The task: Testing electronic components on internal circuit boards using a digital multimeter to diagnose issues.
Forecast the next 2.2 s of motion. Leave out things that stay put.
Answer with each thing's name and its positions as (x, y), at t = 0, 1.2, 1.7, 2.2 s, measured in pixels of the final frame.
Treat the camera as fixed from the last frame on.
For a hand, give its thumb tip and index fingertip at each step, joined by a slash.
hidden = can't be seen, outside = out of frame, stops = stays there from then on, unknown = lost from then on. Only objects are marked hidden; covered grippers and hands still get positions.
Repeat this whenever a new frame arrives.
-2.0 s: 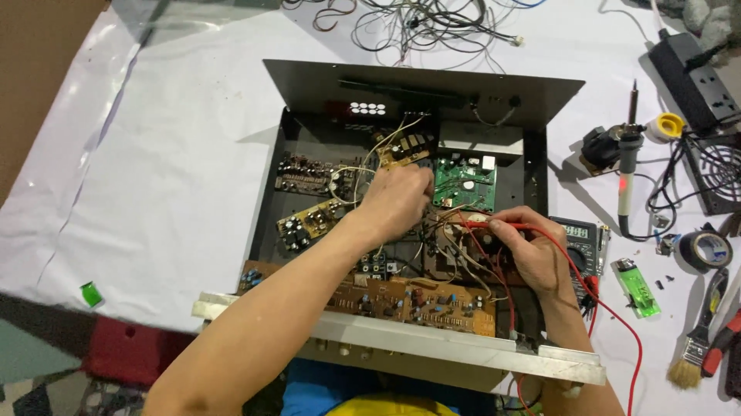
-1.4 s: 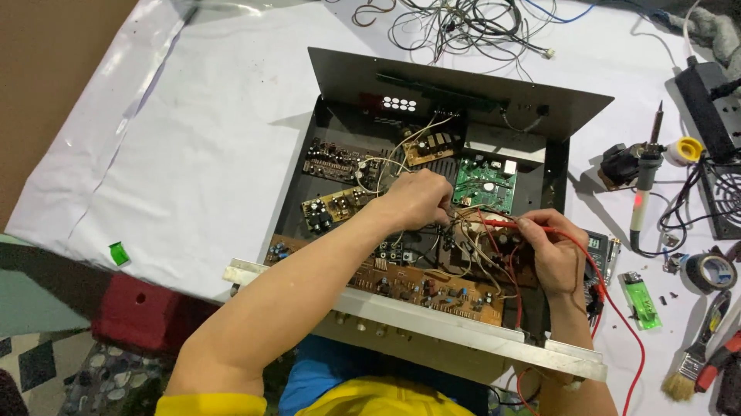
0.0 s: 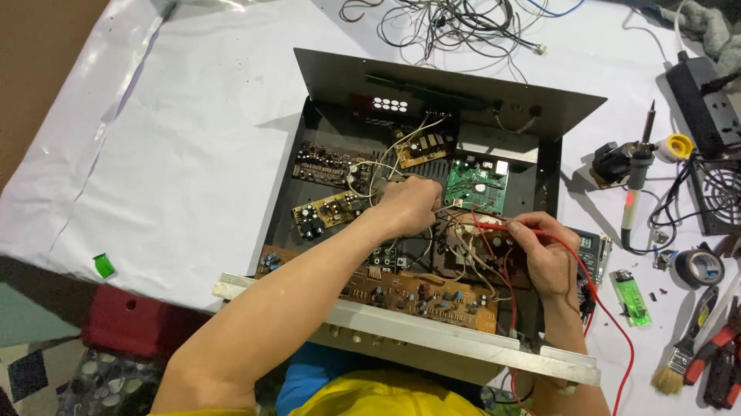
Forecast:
left hand: (428, 216)/(427, 216) (443, 219)/(434, 220) stops

